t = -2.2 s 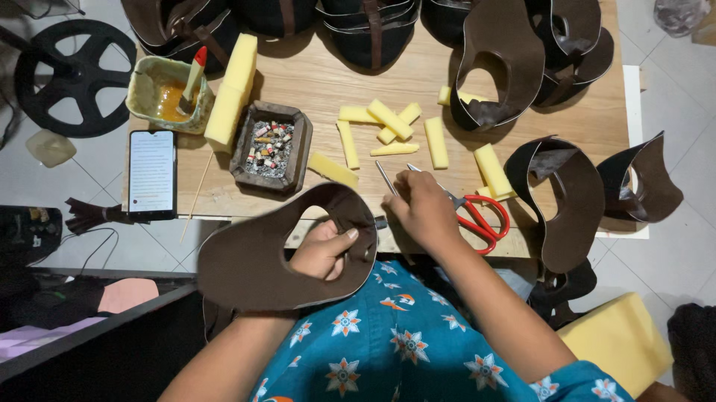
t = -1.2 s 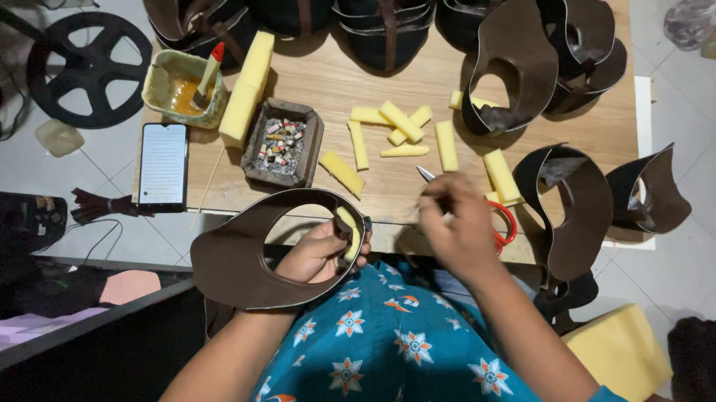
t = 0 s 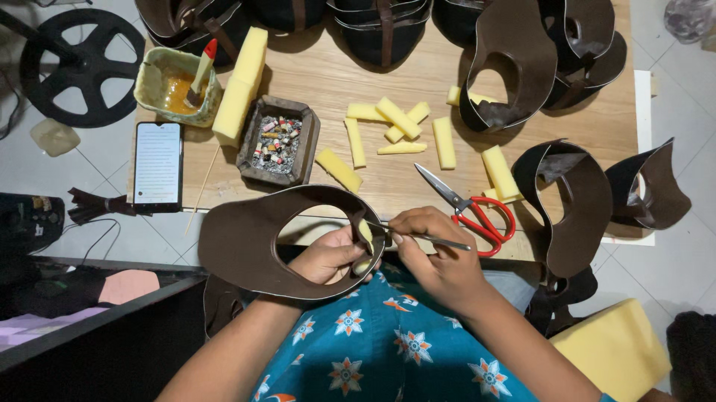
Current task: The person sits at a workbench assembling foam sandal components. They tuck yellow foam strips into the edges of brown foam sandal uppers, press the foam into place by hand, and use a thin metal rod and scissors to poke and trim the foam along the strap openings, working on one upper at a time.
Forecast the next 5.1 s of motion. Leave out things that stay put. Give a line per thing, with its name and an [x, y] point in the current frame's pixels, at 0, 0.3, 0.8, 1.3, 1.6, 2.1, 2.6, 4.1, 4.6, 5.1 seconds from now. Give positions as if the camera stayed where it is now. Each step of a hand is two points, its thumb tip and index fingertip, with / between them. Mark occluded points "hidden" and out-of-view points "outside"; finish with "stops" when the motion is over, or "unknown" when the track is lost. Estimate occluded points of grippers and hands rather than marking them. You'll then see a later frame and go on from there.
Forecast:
brown foam sandal upper: [285, 243] [284, 245] [281, 245] [289, 232] [314, 240] [304, 241] [324, 228] [271, 261] [270, 258] [272, 255]
thin metal rod: [423, 237] [426, 243] [426, 242] [438, 222] [406, 210] [404, 207] [398, 210] [394, 273] [394, 265] [406, 262]
left hand: [362, 245]/[379, 238] [362, 244]/[378, 236] [364, 245]/[377, 235] [369, 239]/[380, 227] [371, 243]/[382, 232] [376, 246]/[388, 232] [379, 249]/[388, 234] [342, 218]/[352, 209] [340, 217]/[355, 212] [344, 217]/[362, 214]
right hand: [402, 243]/[399, 231] [402, 245]/[401, 233] [403, 245]/[398, 233] [434, 220]/[425, 211] [375, 237]/[396, 227] [375, 233]/[390, 215] [377, 226]/[376, 222] [376, 279]/[381, 265] [380, 269]/[385, 263] [388, 262]/[392, 254]

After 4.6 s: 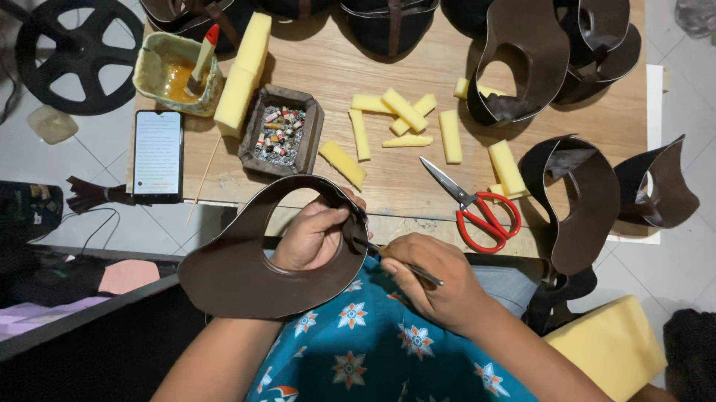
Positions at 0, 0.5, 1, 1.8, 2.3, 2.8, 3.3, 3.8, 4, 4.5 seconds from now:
brown foam sandal upper: [272, 251] [275, 248] [272, 248] [327, 265] [335, 260] [352, 256] [352, 244] [347, 249] [350, 246] [351, 244]
thin metal rod: [399, 261] [411, 258] [418, 263] [393, 207] [400, 203] [401, 200] [398, 205] [393, 210] [388, 212] [390, 216]
left hand: [343, 210]/[359, 206] [348, 211]/[365, 208] [343, 209]/[359, 201] [358, 200]/[371, 204] [358, 194]/[362, 195] [373, 210]/[369, 205] [363, 208]/[367, 199] stops
right hand: [385, 265]/[390, 259] [393, 258]/[397, 250] [403, 258]/[405, 252] [369, 240]/[391, 223] [373, 219]/[397, 218] [377, 214]/[383, 209] [378, 215]/[386, 209] [384, 222]/[376, 213] [382, 224]/[381, 216] [375, 229]/[372, 215]

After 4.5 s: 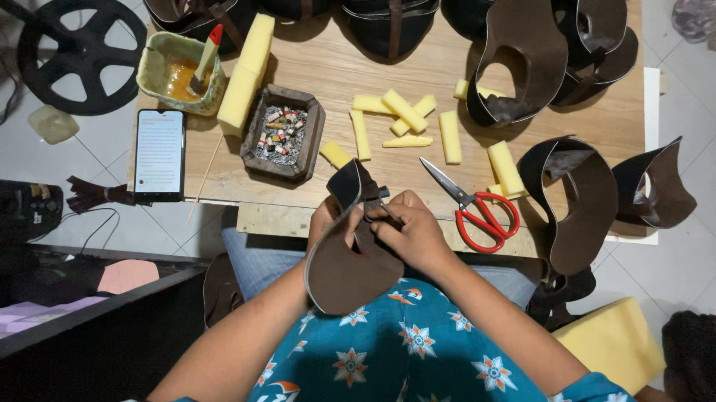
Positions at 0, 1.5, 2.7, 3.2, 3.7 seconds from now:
brown foam sandal upper: [351, 243] [322, 235] [333, 242] stops
thin metal rod: [390, 216] [435, 204] [424, 203] stops
left hand: [361, 206]/[361, 198] [369, 211]/[368, 194] [372, 215]/[365, 199] [370, 219]/[368, 203] [369, 220]/[367, 204]
right hand: [375, 229]/[373, 215] [445, 193]/[433, 201] [440, 188]/[427, 200] stops

